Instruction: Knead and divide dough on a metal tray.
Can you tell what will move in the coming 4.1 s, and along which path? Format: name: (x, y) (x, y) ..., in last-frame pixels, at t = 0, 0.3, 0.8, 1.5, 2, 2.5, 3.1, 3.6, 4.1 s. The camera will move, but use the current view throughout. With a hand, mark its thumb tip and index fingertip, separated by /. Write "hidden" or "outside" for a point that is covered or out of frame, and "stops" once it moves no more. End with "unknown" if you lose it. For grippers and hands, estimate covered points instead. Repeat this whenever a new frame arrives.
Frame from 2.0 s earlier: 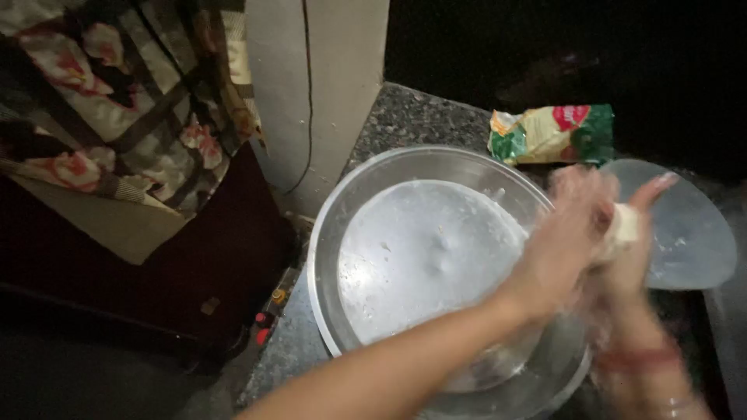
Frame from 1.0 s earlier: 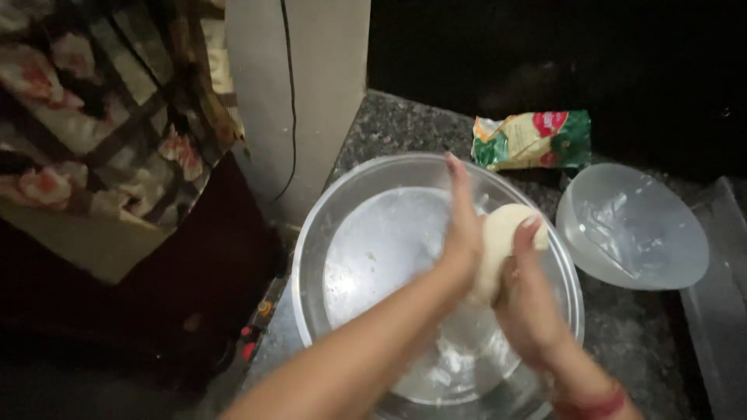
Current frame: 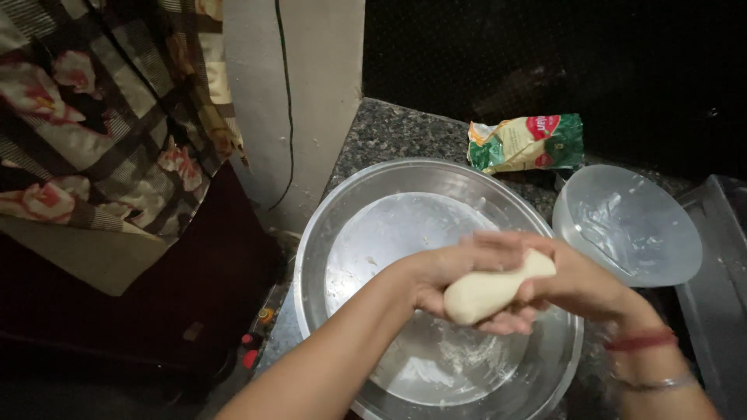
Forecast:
pale lump of dough: (496, 288) (497, 278) (673, 208) (496, 258) (468, 281) (505, 250) (532, 215) (452, 229) (490, 259)
left hand: (515, 237)/(539, 295) (455, 274)/(450, 278) (374, 170)/(424, 185) (475, 213)/(496, 228) (432, 204)/(444, 228) (495, 207)/(480, 231) (504, 203)/(472, 178) (421, 170)/(443, 213) (487, 181)/(469, 207)
right hand: (519, 289)/(477, 240) (546, 288)/(534, 280) (579, 226)/(597, 192) (588, 234)/(602, 203) (454, 304)/(464, 248) (492, 253)/(495, 241) (586, 229)/(572, 203) (584, 246)/(593, 216) (503, 263)/(498, 244)

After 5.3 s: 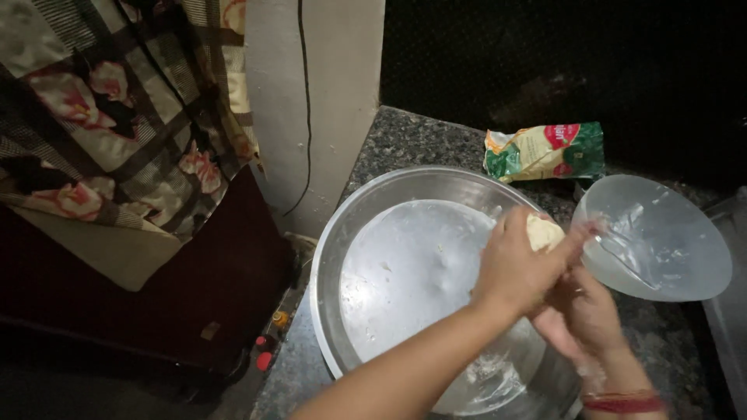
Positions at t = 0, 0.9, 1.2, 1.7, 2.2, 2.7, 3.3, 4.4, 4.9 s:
pale lump of dough: (542, 233) (516, 231) (484, 229) (516, 255) (548, 234) (527, 252) (520, 256) (500, 233) (526, 253)
left hand: (586, 231)/(538, 224) (558, 243)/(510, 202) (453, 177)/(487, 212) (511, 187)/(482, 217) (531, 223)/(498, 191) (497, 173)/(509, 216) (518, 195)/(489, 213) (477, 166)/(481, 219) (518, 208)/(501, 215)
right hand: (569, 248)/(534, 234) (622, 253)/(544, 216) (608, 244)/(628, 215) (534, 264)/(527, 247) (660, 231)/(621, 196) (602, 240)/(611, 210) (543, 260)/(529, 259) (606, 232)/(626, 211) (553, 261)/(536, 255)

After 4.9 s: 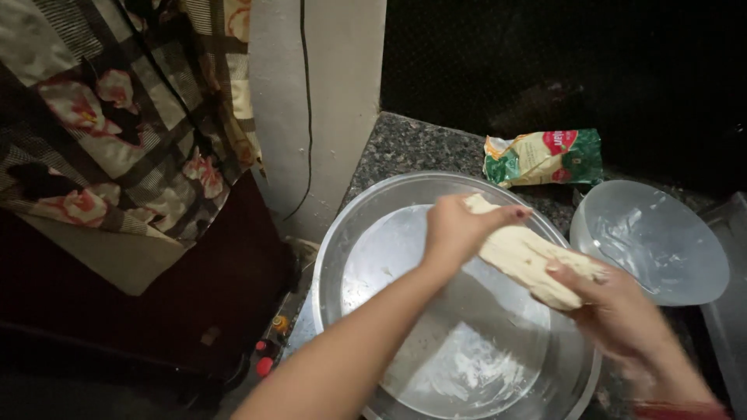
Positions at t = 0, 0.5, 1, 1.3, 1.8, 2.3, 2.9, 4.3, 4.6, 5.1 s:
pale lump of dough: (531, 257) (550, 243) (535, 270) (539, 253) (510, 259) (618, 265) (521, 256) (553, 287) (587, 300) (517, 249)
left hand: (523, 213)/(506, 219) (524, 233)/(500, 197) (551, 203)/(518, 236) (506, 195)/(537, 228) (491, 178)/(470, 208) (419, 169)/(468, 190) (503, 204)/(538, 221) (577, 233)/(554, 198) (474, 159)/(483, 187) (507, 225)/(524, 241)
right hand: (558, 265)/(541, 259) (677, 219)/(624, 211) (620, 247)/(568, 229) (630, 237)/(566, 218) (533, 273)/(520, 266) (702, 260)/(637, 257) (567, 253)/(537, 215) (557, 244)/(527, 234) (632, 271)/(593, 260) (530, 271)/(534, 235)

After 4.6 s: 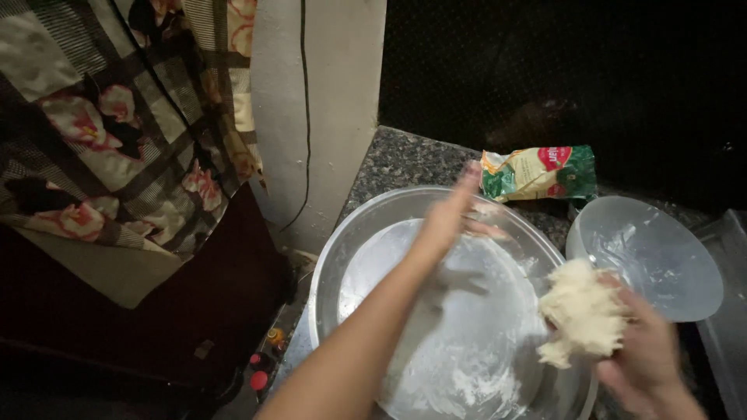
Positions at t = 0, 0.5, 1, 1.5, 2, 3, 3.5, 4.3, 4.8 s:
pale lump of dough: (581, 313) (511, 261) (521, 250) (532, 254) (498, 258) (509, 275) (515, 295) stops
green and yellow flour packet: (538, 173) (538, 173) (538, 173) (538, 173) (538, 173) (538, 173) (538, 173) (508, 168) (539, 177)
left hand: (469, 173)/(478, 200) (502, 237)/(519, 253) (477, 211)/(489, 218) (489, 229)/(477, 217) (506, 231)/(485, 217) (555, 229)/(517, 174) (539, 174)/(559, 145) (537, 175)/(507, 146) (523, 157)/(499, 150)
right hand: (625, 284)/(587, 272) (525, 283)/(528, 247) (572, 254)/(554, 242) (661, 229)/(598, 223) (632, 257)/(625, 237) (516, 276)/(531, 248) (577, 190)/(576, 176) (562, 164)/(555, 171) (534, 164)/(525, 164)

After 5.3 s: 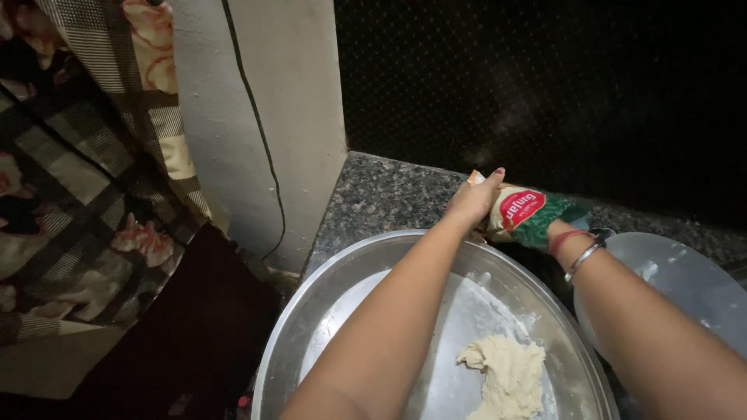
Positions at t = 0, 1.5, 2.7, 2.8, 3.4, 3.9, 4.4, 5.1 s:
pale lump of dough: (507, 376) (507, 376) (507, 376) (507, 376) (509, 417) (501, 412) (500, 382) outside
left hand: (503, 170)/(473, 187) (486, 163)/(477, 173) (522, 355)/(545, 333) (501, 342)/(543, 342) outside/(464, 328) (445, 332)/(456, 332) (428, 324)/(444, 317) (441, 347)/(474, 328)
right hand: (535, 207)/(527, 205) (551, 205)/(548, 200) (566, 326)/(527, 304) (564, 318)/(539, 303) (513, 407)/(530, 371) (496, 404)/(490, 366) (519, 377)/(517, 344) (479, 383)/(500, 330)

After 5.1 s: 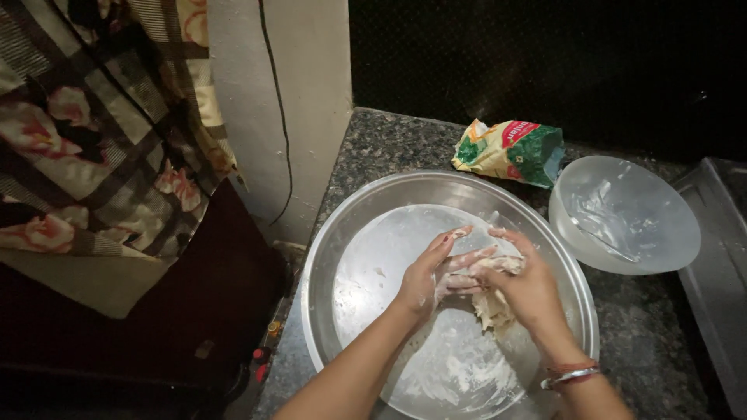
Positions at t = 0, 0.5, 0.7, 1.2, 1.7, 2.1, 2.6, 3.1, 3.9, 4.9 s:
pale lump of dough: (495, 299) (484, 302) (482, 313) (475, 314) (493, 300) (502, 254) (486, 260) (462, 314) (522, 255) (497, 268)
left hand: (448, 236)/(473, 227) (456, 252)/(469, 247) (457, 248)/(478, 249) (444, 249)/(452, 246) (450, 258)/(453, 254) (447, 243)/(451, 258) (433, 232)/(451, 249) (431, 231)/(448, 246) (483, 209)/(519, 202) (471, 178)/(503, 173)
right hand: (478, 274)/(494, 233) (458, 293)/(487, 245) (468, 286)/(468, 269) (462, 320)/(462, 285) (478, 329)/(491, 269) (509, 274)/(511, 222) (478, 245)/(506, 222) (465, 328)/(459, 284) (556, 206)/(526, 186) (546, 247)/(518, 199)

